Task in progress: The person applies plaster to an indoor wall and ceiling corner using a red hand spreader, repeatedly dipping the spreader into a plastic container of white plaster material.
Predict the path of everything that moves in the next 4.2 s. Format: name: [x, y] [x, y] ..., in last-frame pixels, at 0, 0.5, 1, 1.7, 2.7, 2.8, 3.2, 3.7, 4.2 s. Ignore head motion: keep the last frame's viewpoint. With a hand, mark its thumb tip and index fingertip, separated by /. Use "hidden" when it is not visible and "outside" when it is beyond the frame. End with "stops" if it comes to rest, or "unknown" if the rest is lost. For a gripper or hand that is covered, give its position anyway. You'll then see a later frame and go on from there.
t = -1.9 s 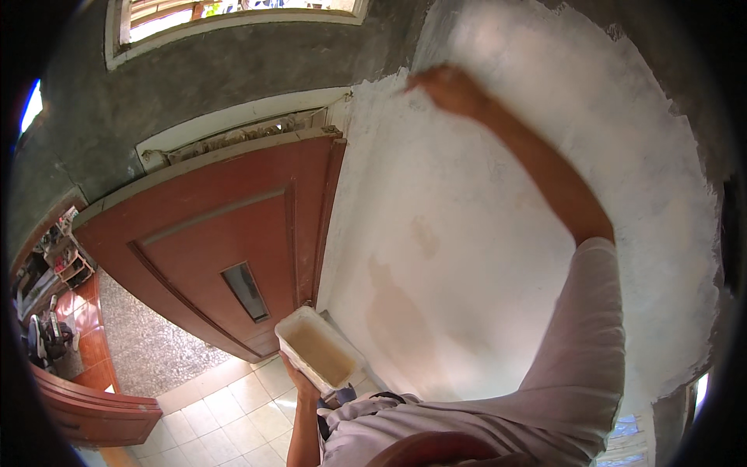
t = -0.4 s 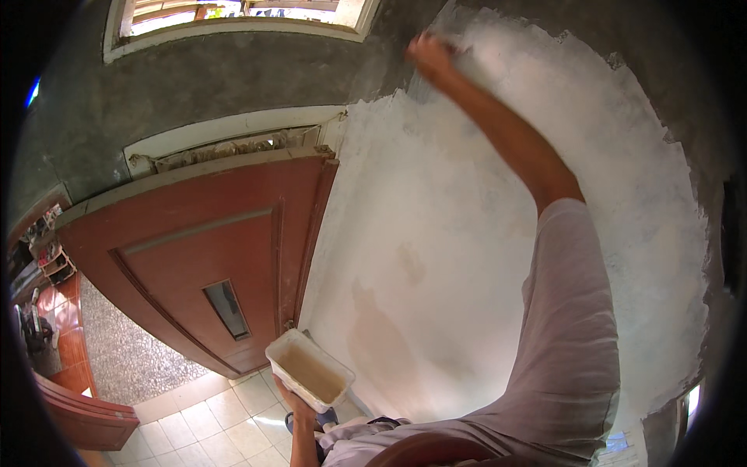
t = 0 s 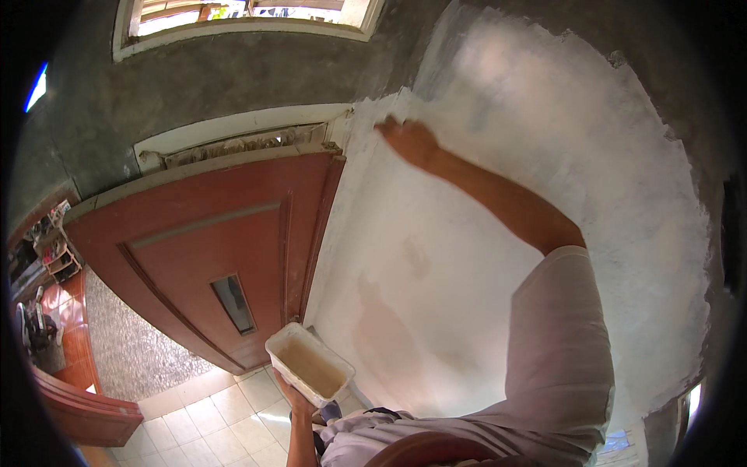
red plaster spreader: [386, 125] [450, 36] [407, 109] [430, 90] [392, 137] [415, 85] [393, 161] [368, 315] [350, 374]
right hand: [391, 137]/[384, 127] [432, 47]/[436, 42] [418, 112]/[407, 117] [438, 94]/[428, 98] [392, 152]/[389, 150] [413, 94]/[405, 89] [389, 173]/[393, 158] [387, 301]/[377, 302] [364, 381]/[358, 364]

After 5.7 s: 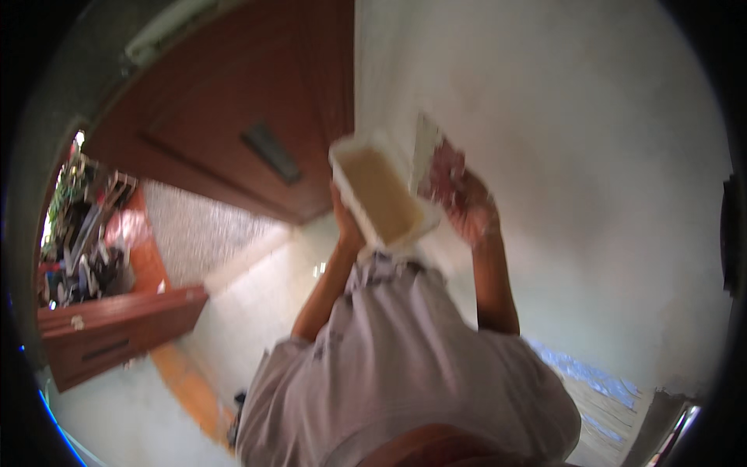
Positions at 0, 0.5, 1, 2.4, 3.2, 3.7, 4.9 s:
white plastic plaster tub: [381, 194] [372, 191] [351, 202] [353, 207] [356, 201] [359, 201] [366, 192]
red plaster spreader: [438, 163] outside outside outside outside outside hidden
left hand: [331, 187]/[359, 172] [329, 193]/[355, 177] [313, 215]/[333, 194] [314, 218]/[336, 199] [315, 210]/[336, 192] [316, 209]/[338, 192] [321, 199]/[344, 182]
right hand: [458, 172]/[444, 157] outside outside outside outside outside unknown

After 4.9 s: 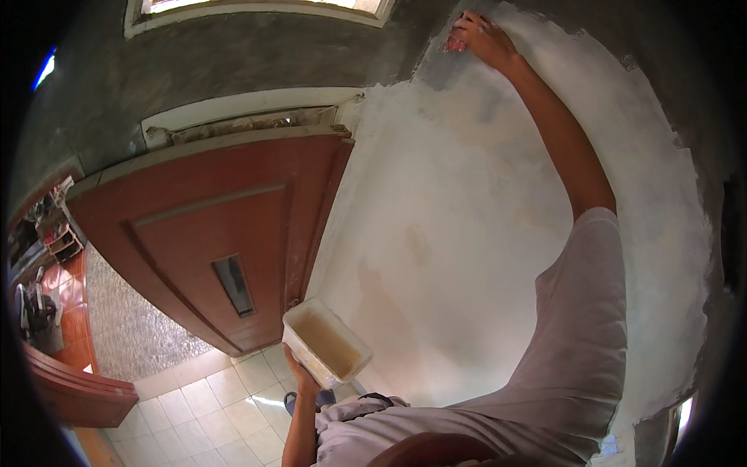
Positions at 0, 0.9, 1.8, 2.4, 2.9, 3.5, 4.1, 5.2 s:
white plastic plaster tub: [327, 342] [323, 342] [314, 345] [319, 338] [321, 333] [317, 336] [308, 348] [312, 351]
red plaster spreader: [456, 36] [460, 20] [449, 27] [467, 5] outside [446, 27] [422, 60] [435, 49]
left hand: [284, 345]/[305, 331] [283, 343]/[303, 330] [274, 350]/[293, 336] [279, 343]/[299, 327] [281, 338]/[302, 324] [280, 343]/[298, 327] [271, 357]/[288, 340] [270, 356]/[290, 339]
right hand: [462, 42]/[459, 42] [460, 23]/[461, 22] [453, 35]/[455, 30] [464, 9]/[463, 2] [468, 5]/outside outside [431, 64]/[420, 60] [459, 8]/outside

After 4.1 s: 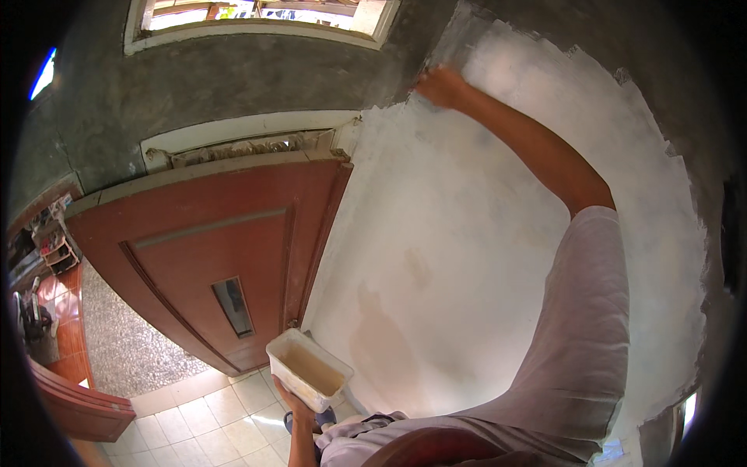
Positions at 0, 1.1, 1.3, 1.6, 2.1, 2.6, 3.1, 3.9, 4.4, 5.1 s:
red plaster spreader: [421, 82] [434, 70] [437, 68] [386, 193] [448, 54] [378, 160] [418, 94] [440, 104] [365, 303] [343, 376]
right hand: [430, 85]/[419, 82] [458, 28]/[452, 19] [440, 77]/[438, 67] [396, 190]/[387, 181] [441, 69]/[436, 57] [396, 162]/[374, 154] [422, 105]/[425, 95] [440, 114]/[449, 103] [380, 304]/[378, 299] [348, 377]/[351, 371]

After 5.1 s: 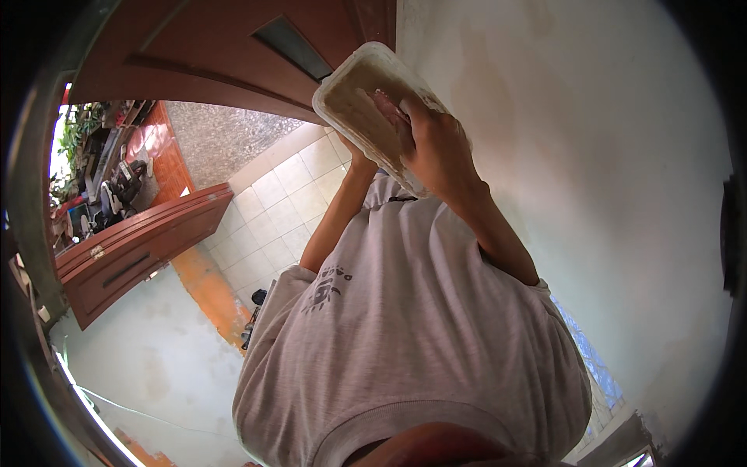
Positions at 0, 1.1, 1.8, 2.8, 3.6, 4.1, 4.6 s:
white plastic plaster tub: [376, 111] [384, 121] [395, 113] [392, 111] [387, 109] [391, 108] [392, 117]
red plaster spreader: [393, 118] [391, 129] [395, 104] [392, 120] [393, 126] [388, 129] [382, 129]
left hand: [338, 112]/[361, 91] [332, 118]/[358, 97] [338, 114]/[363, 84] [338, 113]/[366, 88] [339, 109]/[367, 90] [353, 107]/[375, 89] [366, 113]/[383, 99]
right hand: [400, 120]/[405, 112] [395, 134]/[397, 123] [406, 133]/[391, 105] [401, 135]/[388, 113] [406, 129]/[410, 125] [400, 139]/[407, 128] [395, 143]/[398, 134]

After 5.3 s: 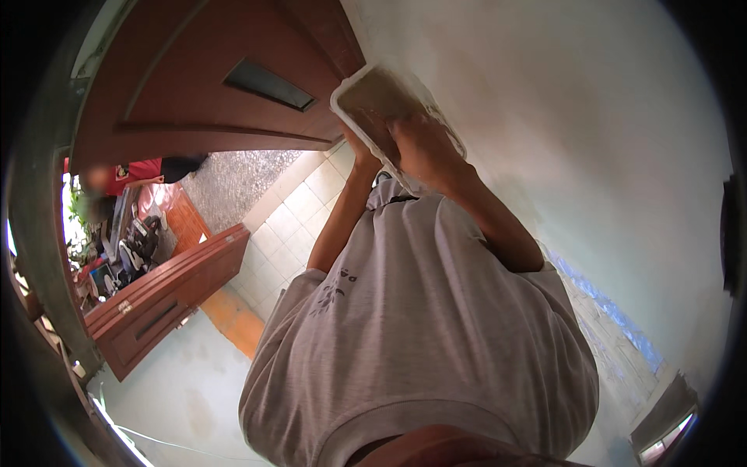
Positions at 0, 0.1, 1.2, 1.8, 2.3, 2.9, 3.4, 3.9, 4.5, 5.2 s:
white plastic plaster tub: [391, 119] [397, 117] [452, 127] [466, 147] [482, 149] [497, 122] [526, 172] [555, 202] [567, 217] [543, 190]
red plaster spreader: [384, 131] [391, 129] [482, 144] [513, 162] [548, 181] [695, 210] hidden hidden hidden hidden
left hand: [331, 114]/[359, 91] [334, 113]/[362, 90] [406, 97]/[446, 96] [419, 107]/[453, 103] [442, 114]/[475, 113] [448, 100]/[490, 97] [509, 131]/[535, 147] [538, 150]/[558, 169] [562, 176]/[577, 196] [536, 149]/[555, 174]
right hand: [402, 132]/[396, 111] [406, 133]/[398, 113] [488, 156]/[493, 151] [527, 171]/[537, 176] [568, 194]/[567, 169] [697, 240]/[715, 208] unknown

